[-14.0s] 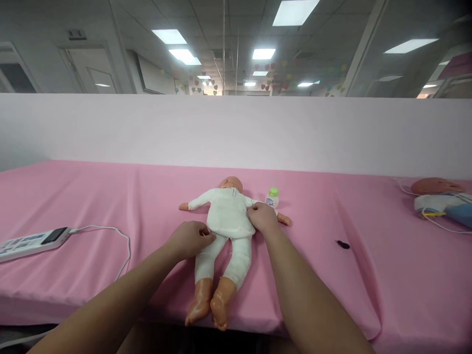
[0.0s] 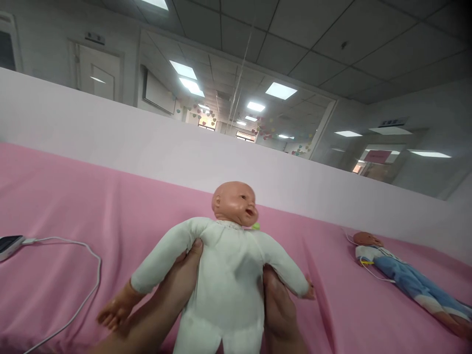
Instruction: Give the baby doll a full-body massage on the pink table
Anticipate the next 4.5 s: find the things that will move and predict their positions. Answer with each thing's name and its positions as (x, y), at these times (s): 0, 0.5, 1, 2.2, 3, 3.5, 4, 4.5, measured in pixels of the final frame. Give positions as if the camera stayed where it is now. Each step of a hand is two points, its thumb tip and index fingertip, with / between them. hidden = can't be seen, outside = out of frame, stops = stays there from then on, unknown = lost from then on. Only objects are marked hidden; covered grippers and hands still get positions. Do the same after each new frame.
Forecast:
baby doll in white outfit: (227, 300) (218, 238) (217, 243) stops
left hand: (198, 239)/(202, 241) (212, 224)/(211, 222) (214, 233)/(211, 231) (209, 236)/(196, 247) (219, 204)/(216, 200) (220, 207)/(216, 205) (216, 208)/(216, 205) (221, 209)/(217, 204)
right hand: (269, 275)/(253, 254) (229, 228)/(231, 222) (226, 235)/(229, 231) (236, 245)/(239, 246) unknown

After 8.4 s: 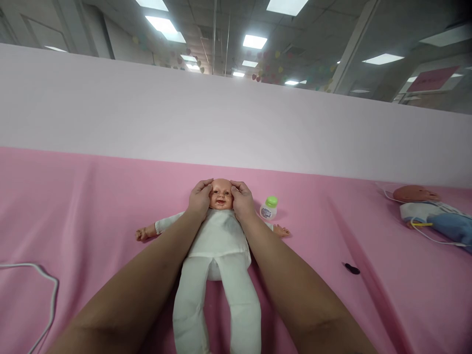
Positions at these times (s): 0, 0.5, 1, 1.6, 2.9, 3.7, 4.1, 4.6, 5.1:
left hand: (213, 186)/(213, 182) (218, 186)/(214, 181) (216, 186)/(215, 181) (223, 200)/(210, 181) (220, 197)/(212, 182) (221, 198)/(212, 181) (215, 191)/(211, 182) (219, 196)/(209, 182) (213, 188)/(210, 182)
right hand: (232, 186)/(230, 183) (226, 185)/(229, 183) (230, 186)/(230, 183) (221, 201)/(230, 180) (225, 200)/(232, 181) (223, 200)/(232, 181) (227, 191)/(231, 180) (221, 199)/(230, 181) (225, 192)/(229, 181)

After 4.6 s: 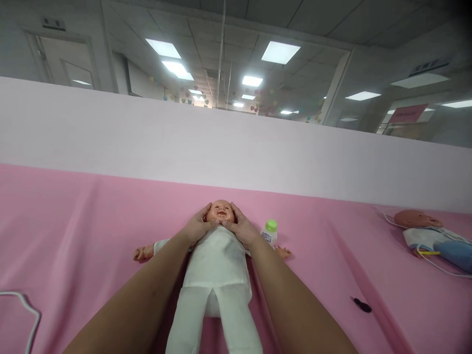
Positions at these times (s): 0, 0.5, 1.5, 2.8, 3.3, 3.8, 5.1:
left hand: (220, 219)/(211, 204) (215, 211)/(212, 204) (217, 213)/(210, 204) (214, 215)/(210, 205) (209, 209)/(211, 205) (211, 212)/(210, 209) (154, 262)/(148, 255)
right hand: (223, 222)/(231, 203) (227, 214)/(230, 203) (225, 216)/(230, 202) (225, 220)/(230, 203) (230, 212)/(228, 204) (225, 212)/(227, 206) (291, 269)/(282, 251)

